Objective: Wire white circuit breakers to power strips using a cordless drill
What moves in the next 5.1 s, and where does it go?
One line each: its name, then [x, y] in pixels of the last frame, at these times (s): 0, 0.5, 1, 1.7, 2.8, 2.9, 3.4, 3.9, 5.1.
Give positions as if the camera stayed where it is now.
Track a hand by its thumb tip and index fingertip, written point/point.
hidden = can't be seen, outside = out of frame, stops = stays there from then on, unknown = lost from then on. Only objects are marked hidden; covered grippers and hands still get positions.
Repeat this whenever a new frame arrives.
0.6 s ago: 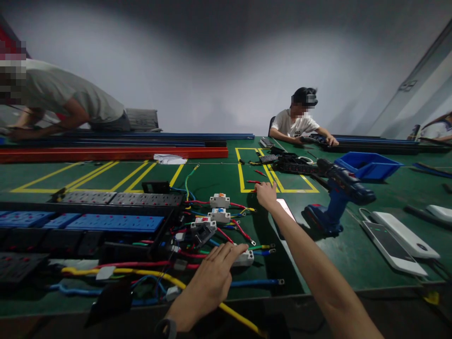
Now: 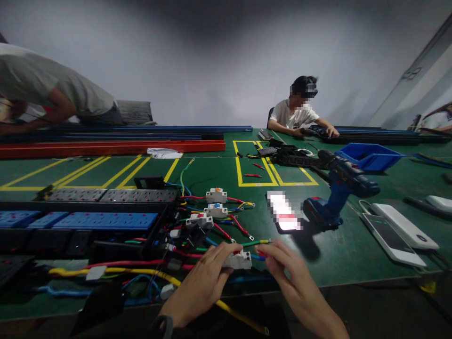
short red wire: [258, 258] [257, 260] [256, 261] [255, 258] [266, 261] stops
short red wire: [254, 176] [254, 176] [254, 176] [254, 176] [254, 176] [254, 176] [254, 176] [249, 180] [272, 270]
left hand: [226, 268]/[242, 250] [226, 270]/[240, 253] [226, 269]/[240, 253] [227, 267]/[243, 252] [246, 265]/[254, 258] [246, 267]/[251, 263] [246, 268]/[251, 267] [245, 270]/[253, 267] [249, 267]/[261, 259]
right hand: [269, 257]/[255, 249] [266, 262]/[253, 258] [265, 260]/[251, 259] [263, 255]/[251, 245] [265, 261]/[256, 238] [266, 255]/[257, 234] [252, 188]/[251, 183] [250, 183]/[253, 178] [294, 283]/[290, 286]

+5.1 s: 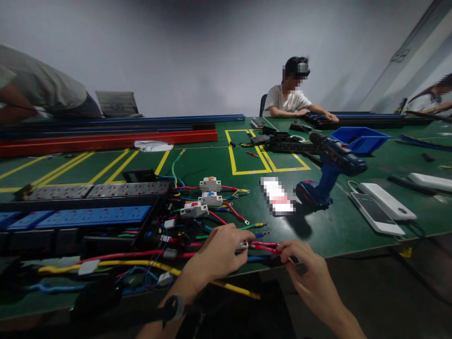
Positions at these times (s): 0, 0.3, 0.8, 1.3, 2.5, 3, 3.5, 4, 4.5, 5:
short red wire: [267, 249] [264, 248] [264, 246] [263, 244] [264, 244] [264, 242] [263, 241] [264, 242] [264, 243] [260, 243]
right hand: [288, 258]/[284, 261] [283, 254]/[278, 258] [284, 250]/[281, 255] [276, 242]/[278, 243] [276, 247]/[271, 243] [276, 246]/[273, 242] [273, 247]/[263, 244] [270, 248]/[261, 246] [281, 248]/[276, 242] [281, 247]/[270, 240]

